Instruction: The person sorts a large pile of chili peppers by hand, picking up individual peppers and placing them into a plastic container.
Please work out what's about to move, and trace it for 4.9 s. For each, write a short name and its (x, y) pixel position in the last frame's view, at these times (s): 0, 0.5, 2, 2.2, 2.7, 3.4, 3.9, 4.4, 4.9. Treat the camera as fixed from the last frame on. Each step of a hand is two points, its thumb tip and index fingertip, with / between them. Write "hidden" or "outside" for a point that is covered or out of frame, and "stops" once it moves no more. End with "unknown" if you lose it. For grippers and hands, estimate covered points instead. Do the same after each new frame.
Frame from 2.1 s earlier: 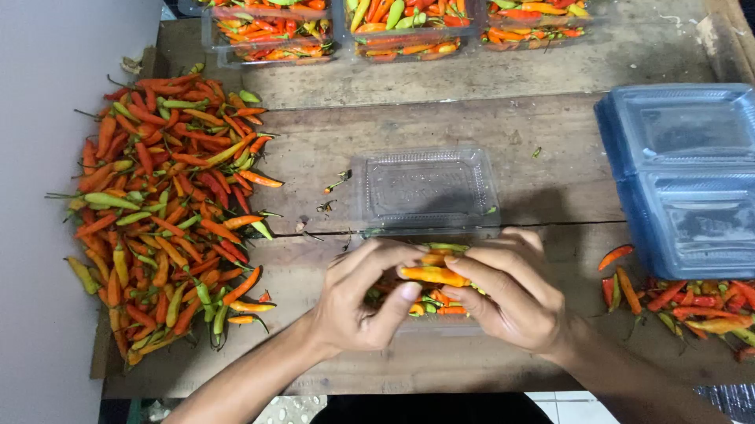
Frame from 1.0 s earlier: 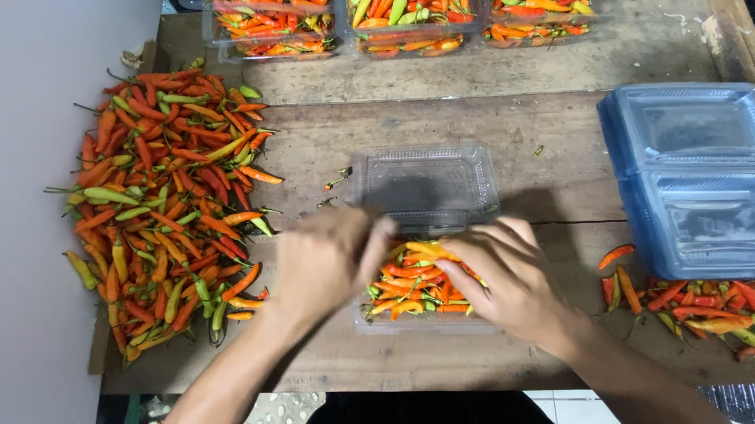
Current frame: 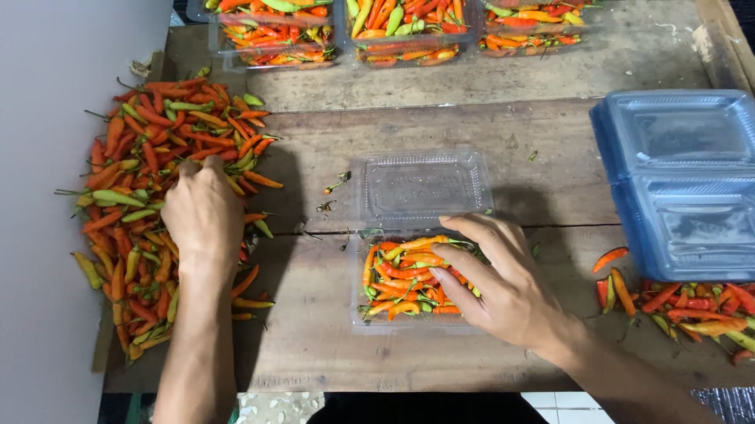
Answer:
wrinkled red chili: hidden hidden (456, 251) (455, 259) (430, 270) (427, 262) (454, 235) (473, 208) (469, 213)
long yellow-orange chili: hidden hidden (393, 241) (390, 258) (407, 264) (402, 255) (399, 248) (434, 238) (429, 242)
left hand: (208, 190)/(213, 181) (201, 169)/(216, 148) (406, 254)/(409, 240) (412, 272)/(400, 251) (430, 276)/(434, 248) (426, 264)/(435, 251) (412, 261)/(404, 237) (432, 270)/(436, 265) (428, 297)/(449, 272)
right hand: (437, 269)/(436, 248) (438, 271)/(438, 256) (494, 230)/(472, 257) (493, 231)/(480, 266) (465, 251)/(465, 283) (444, 271)/(442, 243) (492, 232)/(489, 207) (505, 215)/(504, 190) (500, 224)/(497, 195)

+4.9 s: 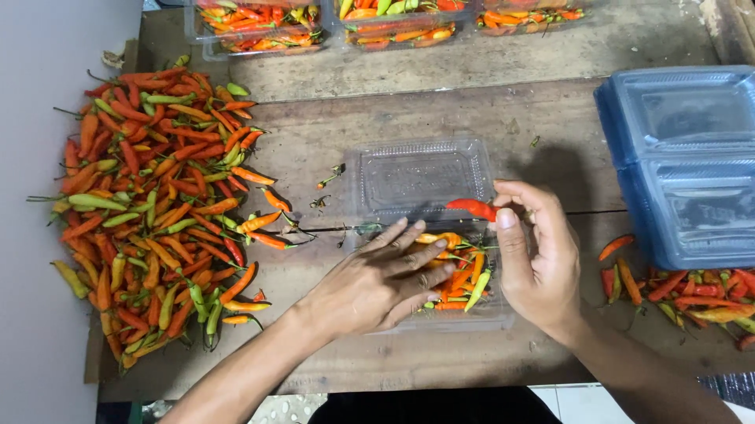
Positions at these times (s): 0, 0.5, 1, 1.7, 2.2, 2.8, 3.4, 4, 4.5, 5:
wrinkled red chili: (472, 208) (464, 220) (462, 218) (427, 307) (427, 312) (437, 313) stops
long yellow-orange chili: (429, 239) (417, 245) (404, 252) hidden hidden (381, 251) stops
small smooth red chili: (234, 252) (234, 252) (234, 252) (234, 252) (234, 252) hidden hidden hidden (208, 273) (345, 330)
curved orange chili: hidden hidden hidden hidden hidden hidden hidden hidden (231, 240) (361, 252)
slender orange chili with yellowish base: hidden hidden hidden hidden hidden hidden hidden hidden (204, 219) (329, 220)
tapered deep orange chili: (276, 199) (276, 199) (276, 199) (276, 199) (276, 199) (276, 199) (276, 199) (282, 210) (292, 195) (292, 195)
left hand: (430, 295)/(451, 269) (421, 276)/(426, 264) (391, 261)/(399, 242) (400, 260)/(395, 243) (380, 251)/(378, 244) (258, 220)/(272, 199) (259, 208)/(268, 191) (258, 203)/(266, 186) (202, 189)/(193, 183) (338, 196)/(330, 189)
right hand: (505, 219)/(501, 188) (502, 218)/(482, 216) (489, 225)/(477, 196) (436, 308)/(456, 304) (436, 308)/(452, 302) (439, 291)/(444, 286) (441, 292)/(446, 288) (443, 292)/(446, 286) (438, 293)/(439, 285) (418, 297)/(413, 256)

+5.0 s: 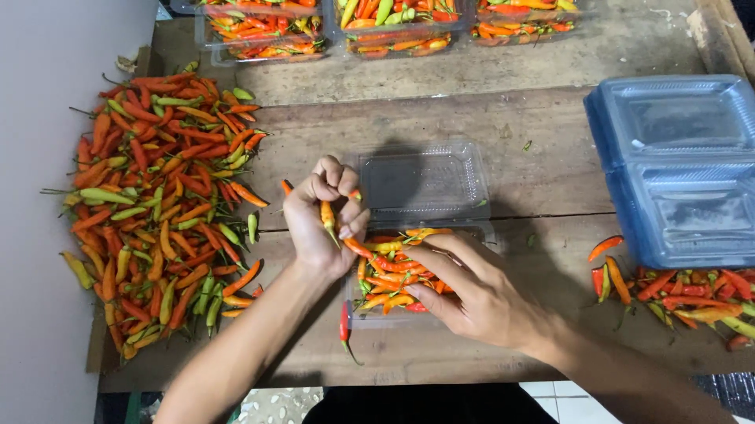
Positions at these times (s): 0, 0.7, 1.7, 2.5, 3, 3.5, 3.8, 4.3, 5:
small smooth red chili: (344, 322) (344, 322) (426, 218) (459, 203) (467, 194) (470, 198) (480, 188) (485, 188) (433, 237)
short orange chili: (355, 196) (329, 206) (362, 192) (404, 226) (413, 232) (411, 227) (421, 239) (423, 247) hidden
curved orange chili: (357, 247) (335, 260) (344, 273) (363, 239) (362, 245) (366, 247) (372, 252) (363, 264) (351, 279)
slender orange chili with yellowish base: (328, 217) (300, 230) (332, 239) hidden hidden hidden hidden hidden (334, 241)
left hand: (337, 193)/(329, 187) (303, 207)/(300, 200) (348, 186)/(350, 172) (415, 234)/(406, 224) (407, 230)/(411, 230) (414, 237)/(406, 217) (417, 247)/(416, 232) (395, 265)/(398, 260) (345, 201)/(357, 201)
right hand: (411, 290)/(406, 250) (378, 358)/(354, 334) (450, 232)/(454, 219) (469, 222)/(462, 200) (485, 215)/(467, 178) (481, 213)/(470, 175) (493, 206)/(487, 164) (496, 206)/(498, 165) (446, 247)/(430, 222)

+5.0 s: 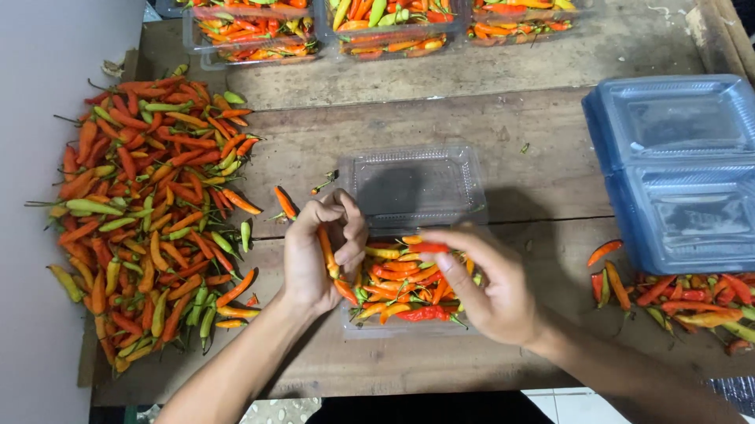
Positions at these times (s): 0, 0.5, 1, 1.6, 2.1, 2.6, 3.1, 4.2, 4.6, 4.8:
small smooth red chili: (429, 247) (415, 366) (475, 292) (511, 252) (471, 235) (460, 240) (434, 253) (414, 302) stops
curved orange chili: (346, 291) (365, 307) (403, 297) (439, 249) (409, 206) (388, 207) (385, 199) (470, 224) (463, 230) (463, 227)
slender orange chili with yellowish base: (328, 252) (340, 270) (325, 254) hidden hidden (357, 268) (355, 268) (387, 226) (400, 231) (402, 235)
left hand: (338, 211)/(351, 210) (345, 228)/(354, 221) (317, 193)/(335, 196) (423, 268)/(431, 266) (393, 231)/(394, 209) (366, 206)/(395, 212) (360, 202)/(387, 211) (392, 229)/(387, 191) (407, 240)/(373, 200) (396, 234)/(393, 208)
right hand: (443, 258)/(426, 233) (397, 328)/(368, 311) (430, 293)/(420, 280) (461, 237)/(463, 261) (475, 251)/(433, 221) (453, 254)/(452, 238) (432, 262)/(435, 243) (476, 229)/(473, 208) (466, 238)/(465, 216) (471, 229)/(459, 209)

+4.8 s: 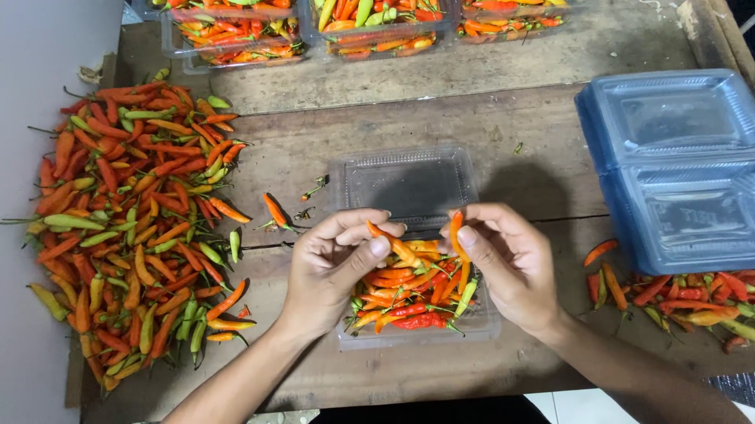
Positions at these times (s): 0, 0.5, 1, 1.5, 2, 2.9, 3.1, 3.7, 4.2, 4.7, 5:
curved orange chili: (457, 233) (452, 234) (450, 226) (428, 244) (420, 250) stops
slender orange chili with yellowish base: (394, 244) (399, 250) (414, 245) hidden hidden hidden hidden hidden hidden hidden hidden
tapered deep orange chili: (275, 210) (275, 210) (275, 210) (275, 210) (275, 210) (277, 194) (281, 190) (260, 195) (262, 204) (279, 195) (282, 197)
left hand: (388, 243)/(384, 215) (386, 238)/(394, 223) (404, 264)/(389, 239) (420, 308)/(416, 305) (417, 294)/(398, 271) (255, 207)/(251, 200) (253, 206)/(256, 198) (238, 238)/(251, 199) (242, 234)/(241, 202) (256, 211)/(264, 205) (261, 202)/(265, 196)
right hand: (464, 236)/(452, 214) (460, 239)/(462, 202) (461, 227)/(469, 201) (440, 246)/(446, 218) (425, 261)/(432, 264) (441, 248)/(457, 276) (439, 248)/(457, 278) (440, 247)/(458, 278) (437, 254)/(455, 280) stops

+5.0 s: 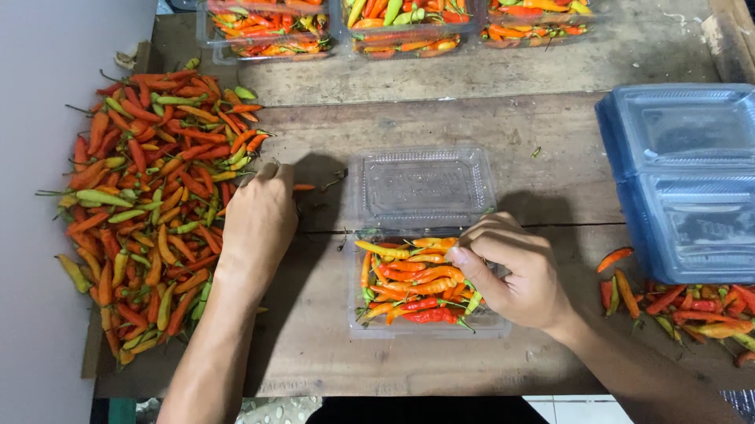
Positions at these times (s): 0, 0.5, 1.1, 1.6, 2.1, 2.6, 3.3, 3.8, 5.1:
tapered deep orange chili: (302, 187) (287, 176) (426, 255) (470, 246) (478, 252) (466, 241) (470, 241) (463, 231) (445, 238)
small yellow-orange chili: hidden hidden hidden (392, 231) (390, 201) (426, 235) (425, 236) (414, 240) (420, 243)
left hand: (281, 192)/(285, 186) (269, 187)/(266, 175) (412, 271)/(416, 247) (407, 249)/(392, 189) (392, 231)/(370, 210) (419, 257)/(429, 220) (416, 260)/(431, 236) (410, 238)/(409, 200) (422, 260)/(431, 228)
right hand: (453, 247)/(474, 277) (452, 252)/(470, 280) (437, 271)/(431, 236) (496, 266)/(499, 250) (503, 262)/(508, 251) (479, 240)/(463, 221) (481, 238)/(475, 208) (473, 237)/(473, 197) (449, 261)/(462, 199)

